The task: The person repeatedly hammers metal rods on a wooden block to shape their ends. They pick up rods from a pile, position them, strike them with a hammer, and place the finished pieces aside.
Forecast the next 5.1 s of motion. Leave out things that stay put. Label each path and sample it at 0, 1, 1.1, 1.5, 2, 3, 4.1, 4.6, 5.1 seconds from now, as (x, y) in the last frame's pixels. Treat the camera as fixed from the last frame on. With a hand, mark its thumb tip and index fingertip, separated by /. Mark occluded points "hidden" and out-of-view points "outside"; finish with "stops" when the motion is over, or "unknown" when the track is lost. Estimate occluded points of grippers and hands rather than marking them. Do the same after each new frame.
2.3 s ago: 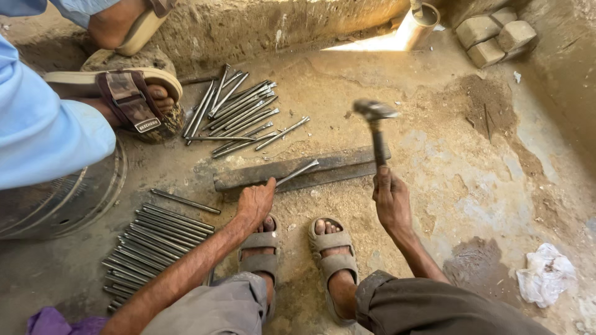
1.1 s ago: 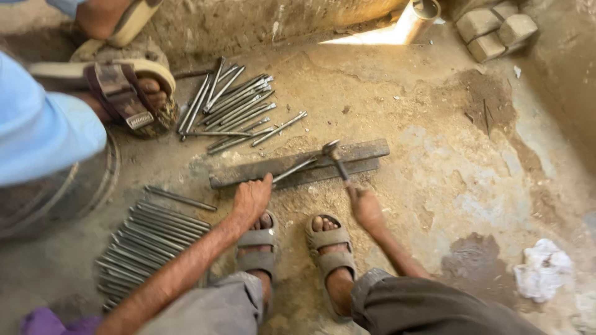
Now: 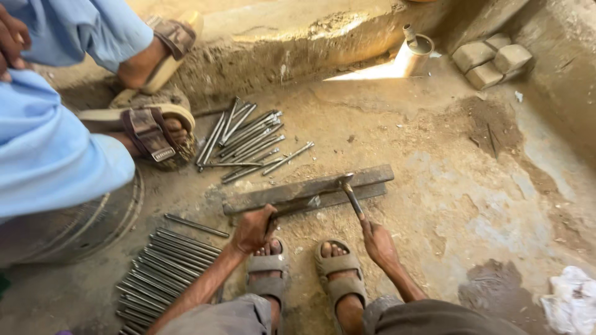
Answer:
hammer with dark handle: (353, 199) (350, 205) (346, 207) (337, 194) (340, 199) (341, 205) (344, 188) (329, 201) (332, 210)
steel rod with flattened tip: (292, 207) (293, 200) (294, 200) (295, 200) (293, 201) (284, 234) (290, 202) (289, 202) (286, 204)
left hand: (279, 218)/(275, 214) (270, 216)/(271, 209) (269, 216)/(270, 210) (270, 214)/(271, 209) (268, 219)/(276, 203) (278, 243)/(274, 240) (266, 218)/(266, 215) (267, 220)/(268, 212) (266, 217)/(264, 217)
right hand: (364, 218)/(368, 233) (360, 223)/(361, 246) (357, 225)/(359, 247) (348, 207)/(351, 231) (348, 209)/(354, 230) (351, 218)/(356, 238) (354, 210)/(354, 229) (342, 219)/(346, 234) (344, 224)/(346, 240)

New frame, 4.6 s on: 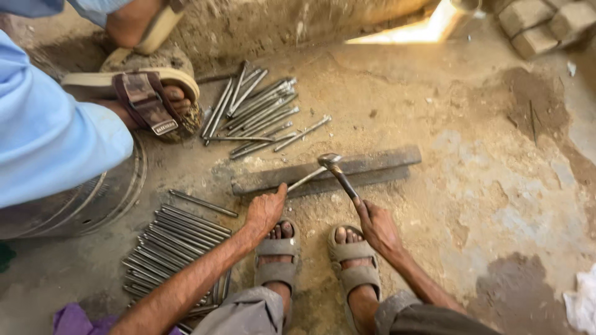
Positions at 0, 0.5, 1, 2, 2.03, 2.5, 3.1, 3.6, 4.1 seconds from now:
hammer with dark handle: (345, 183) (347, 192) (359, 186) (346, 194) (344, 193) (340, 184) (346, 184) (372, 199) (373, 198)
steel rod: (203, 203) (203, 203) (203, 203) (203, 203) (203, 203) (203, 203) (203, 203) (203, 203) (202, 215)
left hand: (277, 199)/(278, 191) (276, 196)/(274, 195) (274, 200)/(279, 184) (276, 198)/(276, 193) (276, 197)/(276, 193) (276, 193)/(276, 190) (274, 193)/(275, 180) (243, 130)/(225, 105) (199, 212)/(205, 197)
right hand: (358, 203)/(360, 219) (359, 209)/(360, 225) (370, 210)/(364, 226) (358, 208)/(358, 220) (357, 209)/(358, 221) (351, 201)/(357, 214) (357, 201)/(359, 217) (382, 218)/(383, 236) (382, 216)/(380, 235)

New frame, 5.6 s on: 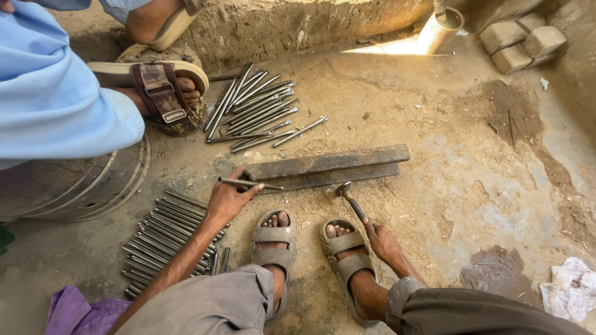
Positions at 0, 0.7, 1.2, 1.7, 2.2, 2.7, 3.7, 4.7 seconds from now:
hammer with dark handle: (356, 207) (355, 210) (355, 210) (351, 209) (373, 212) (376, 205) (349, 182) (353, 183)
steel rod: (250, 183) (285, 171) (284, 169) (275, 192) (283, 179) (302, 176) stops
left hand: (260, 187)/(250, 184) (277, 178)/(280, 175) (303, 166)/(294, 161) (278, 196)/(280, 194) (269, 186)/(275, 198) (285, 186)/(281, 186) (292, 188)/(286, 188) (293, 189)/(286, 191)
right hand: (366, 221)/(371, 239) (365, 224)/(369, 245) (365, 223)/(368, 243) (363, 223)/(363, 241) (378, 228)/(376, 247) (383, 223)/(376, 239) (358, 189)/(355, 203) (360, 196)/(362, 213)

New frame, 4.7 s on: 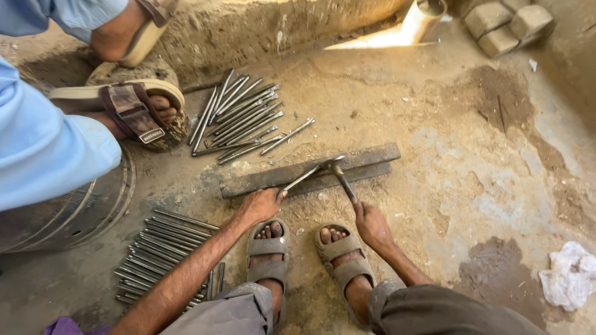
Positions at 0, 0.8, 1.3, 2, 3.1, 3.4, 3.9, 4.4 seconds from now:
hammer with dark handle: (346, 184) (347, 168) (359, 152) (340, 180) (354, 179) (398, 122) (388, 136) (358, 178)
left hand: (285, 194)/(279, 197) (274, 190)/(272, 192) (270, 178)/(269, 179) (268, 179)/(266, 184) (272, 189)/(271, 189) (274, 192)/(273, 194) (272, 196)/(271, 194) (274, 190)/(272, 183)
right hand: (353, 197)/(357, 214) (361, 192)/(357, 204) (371, 177)/(365, 197) (351, 197)/(351, 219) (358, 190)/(357, 208) (406, 169)/(393, 189) (386, 177)/(375, 189) (368, 195)/(367, 215)

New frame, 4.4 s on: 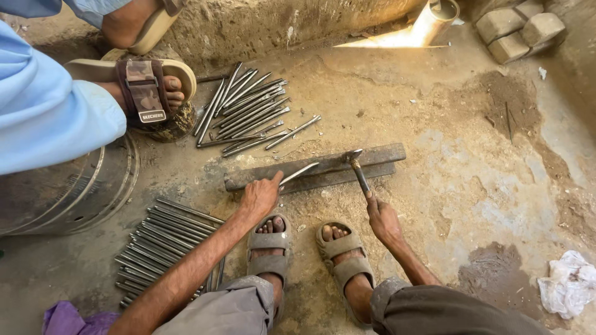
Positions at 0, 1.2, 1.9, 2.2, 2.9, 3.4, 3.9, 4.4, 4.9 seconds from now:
hammer with dark handle: (361, 178) (369, 142) (345, 176) (355, 183) (350, 187) (344, 176) (341, 174) (339, 182) (340, 185)
steel rod: (292, 176) (298, 177) (292, 178) (285, 212) (285, 215) (291, 179) (292, 179) (289, 179) (296, 219)
left hand: (277, 186)/(275, 178) (277, 187)/(276, 186) (276, 179)/(275, 175) (284, 214)/(281, 212) (290, 216)/(285, 215) (275, 185)/(271, 188) (273, 184)/(271, 185) (273, 182)/(270, 181) (297, 222)/(291, 220)
right hand: (371, 195)/(368, 215) (378, 177)/(371, 197) (355, 189)/(361, 209) (364, 200)/(367, 217) (358, 203)/(359, 224) (357, 196)/(353, 206) (350, 187)/(355, 200) (347, 198)/(355, 210) (350, 202)/(354, 216)

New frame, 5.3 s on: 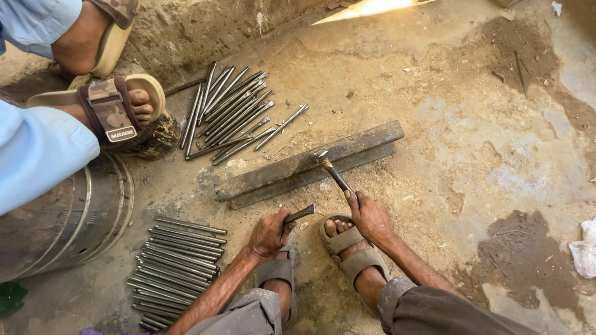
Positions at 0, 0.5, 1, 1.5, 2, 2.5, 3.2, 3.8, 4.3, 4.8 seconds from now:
hammer with dark handle: (337, 177) (338, 176) (344, 168) (353, 159) (341, 179) (345, 176) (342, 178) (341, 165) (347, 175) (350, 174)
steel rod: (292, 218) (296, 189) (303, 182) (302, 183) (300, 183) (298, 183) (291, 180) (293, 179) (269, 171) (246, 114)
left hand: (296, 222)/(289, 220) (294, 196)/(297, 208) (299, 189)/(305, 201) (299, 188)/(299, 198) (300, 183)/(292, 179) (295, 186)/(289, 182) (285, 201)/(275, 191) (284, 195)/(276, 188) (274, 170)/(266, 167) (220, 189)/(206, 182)
right hand: (350, 194)/(354, 203) (349, 192)/(354, 204) (361, 191)/(360, 206) (367, 182)/(361, 193) (353, 191)/(355, 204) (361, 192)/(369, 209) (355, 188)/(350, 194) (353, 181)/(357, 199) (361, 191)/(363, 210) (361, 190)/(366, 202)

